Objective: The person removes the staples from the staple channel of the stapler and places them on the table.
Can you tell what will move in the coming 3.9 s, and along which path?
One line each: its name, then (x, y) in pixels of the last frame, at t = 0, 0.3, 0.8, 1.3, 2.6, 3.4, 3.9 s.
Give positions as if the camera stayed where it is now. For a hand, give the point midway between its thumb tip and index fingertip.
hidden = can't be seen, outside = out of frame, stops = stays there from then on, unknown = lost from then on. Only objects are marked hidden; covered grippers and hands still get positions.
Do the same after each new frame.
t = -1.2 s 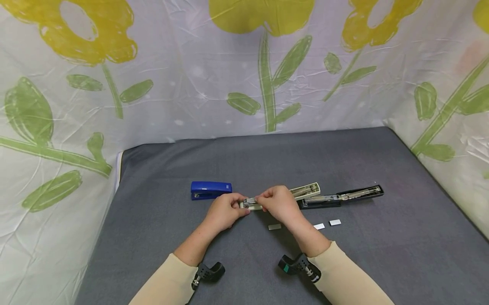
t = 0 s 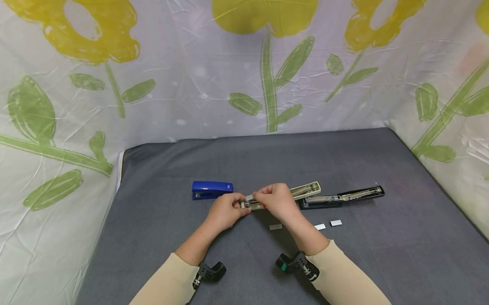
blue stapler: (212, 189) (212, 189) (212, 189) (212, 189) (212, 189) (208, 192) (203, 192)
silver staple strip: (249, 197) (249, 198) (254, 220) (254, 228) (256, 232) (256, 232) hidden
left hand: (246, 206) (246, 203) (246, 201) (247, 202) (239, 206) (189, 211) (183, 198)
right hand: (252, 199) (252, 200) (255, 220) (257, 229) (253, 204) (210, 191) (196, 189)

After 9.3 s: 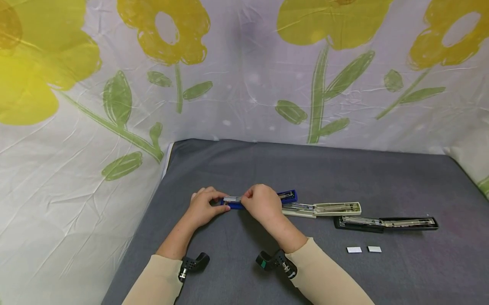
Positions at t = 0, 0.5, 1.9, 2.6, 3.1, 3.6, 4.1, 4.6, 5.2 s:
blue stapler: (240, 205) (238, 205) (258, 201) (259, 201) (259, 201) (250, 202) (264, 197) (266, 198) (269, 197)
silver staple strip: (238, 199) hidden (250, 227) (253, 232) stops
right hand: (240, 201) (238, 201) (252, 227) (256, 234) (255, 219) (244, 203) (234, 202) (229, 202) (229, 199)

